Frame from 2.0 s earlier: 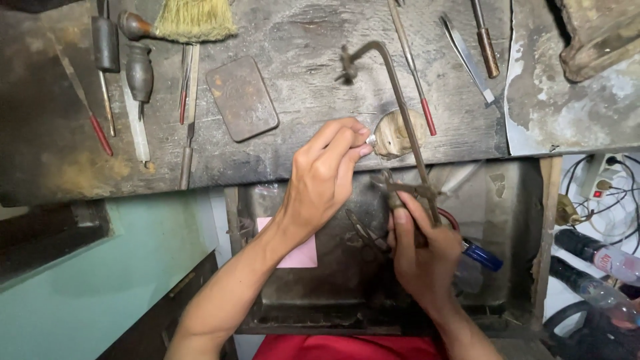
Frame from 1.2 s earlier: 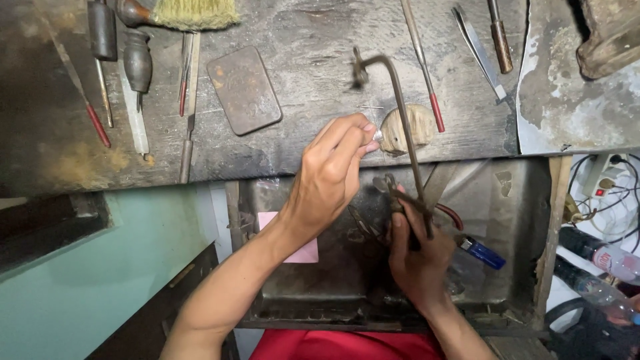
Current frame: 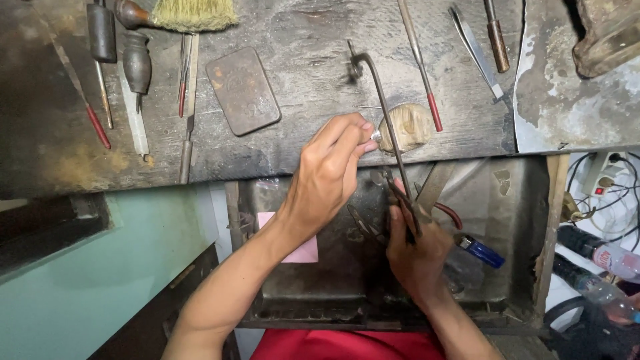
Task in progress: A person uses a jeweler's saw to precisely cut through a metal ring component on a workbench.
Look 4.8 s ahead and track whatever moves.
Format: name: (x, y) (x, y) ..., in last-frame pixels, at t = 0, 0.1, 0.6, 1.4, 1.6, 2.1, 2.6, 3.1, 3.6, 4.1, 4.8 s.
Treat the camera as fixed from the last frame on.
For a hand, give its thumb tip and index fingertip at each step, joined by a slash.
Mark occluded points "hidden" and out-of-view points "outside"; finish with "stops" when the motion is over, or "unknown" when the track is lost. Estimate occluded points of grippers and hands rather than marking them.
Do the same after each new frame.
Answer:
jeweler's saw: (394, 142) (390, 149) (395, 126) (413, 178) (486, 130) (509, 39) (549, 46) (561, 49) (560, 48) (559, 46) (540, 32)
silver ring: (376, 136) (376, 136) (376, 137) (377, 137) (382, 147) (405, 160) (408, 166) stops
left hand: (373, 140)/(371, 142) (374, 139)/(370, 143) (363, 137)/(362, 149) (374, 144)/(370, 141) (379, 149)/(375, 141) (399, 169)/(404, 153) (404, 175)/(403, 143) (405, 177)/(398, 134) (406, 176)/(395, 126) (404, 172)/(392, 121) (407, 178)/(393, 125)
right hand: (391, 201)/(390, 190) (392, 210)/(395, 196) (398, 204)/(399, 186) (403, 225)/(406, 214) (419, 213)/(435, 190) (415, 165)/(439, 120) (411, 173)/(443, 125) (415, 173)/(444, 133) (415, 173)/(443, 137) (415, 174)/(444, 133) (418, 170)/(447, 122)

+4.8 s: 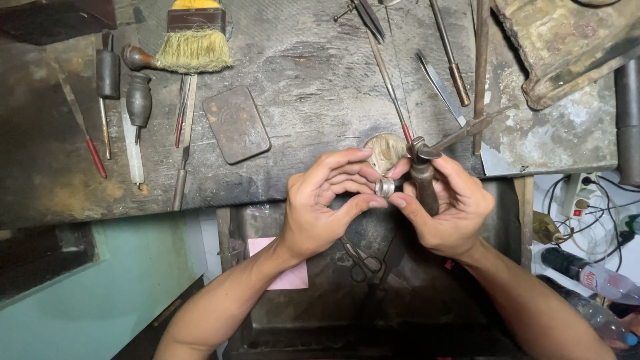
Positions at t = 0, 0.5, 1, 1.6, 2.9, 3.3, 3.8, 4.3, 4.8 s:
jeweler's saw: (481, 75) (475, 78) (477, 82) (511, 89) (383, 162) (384, 186) (391, 185) (386, 164) (386, 204)
silver ring: (385, 187) (385, 189) (384, 189) (359, 156) stops
left hand: (381, 198)/(366, 151) (383, 196)/(379, 177) (384, 195)/(379, 178) (360, 164)/(357, 151) (352, 163)/(354, 163) stops
right hand: (392, 191)/(414, 148) (394, 196)/(416, 153) (391, 195)/(415, 152) (422, 188)/(457, 137) (367, 237)/(371, 218) (363, 256)/(368, 236) (368, 258)/(370, 240) (366, 243)/(369, 225) (362, 266)/(370, 247)

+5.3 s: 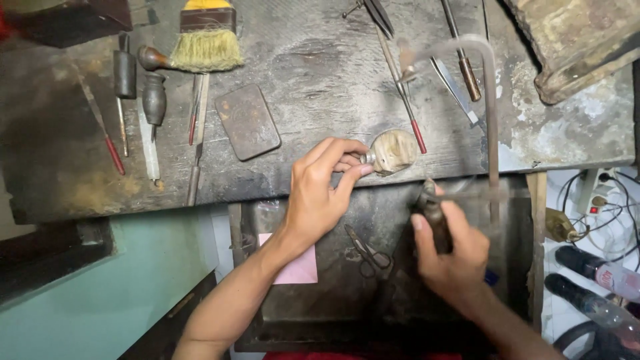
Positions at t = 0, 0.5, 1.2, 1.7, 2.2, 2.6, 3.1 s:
jeweler's saw: (492, 135) (484, 80) (515, 80) (532, 88) (513, 83) (504, 85) (499, 82)
silver ring: (368, 158) (384, 175) (394, 176) (392, 177) (395, 179) (395, 183) (392, 186)
left hand: (369, 165)/(367, 155) (379, 184)/(378, 165) (398, 199)/(393, 159) (389, 188)/(386, 155) (389, 189)/(393, 167) (390, 192)/(395, 167) (389, 194)/(393, 172)
right hand: (417, 221)/(435, 195) (390, 185)/(413, 158) (399, 183)/(421, 153) (406, 186)/(433, 158) (403, 185)/(425, 157) (404, 187)/(423, 156) (402, 190)/(421, 156)

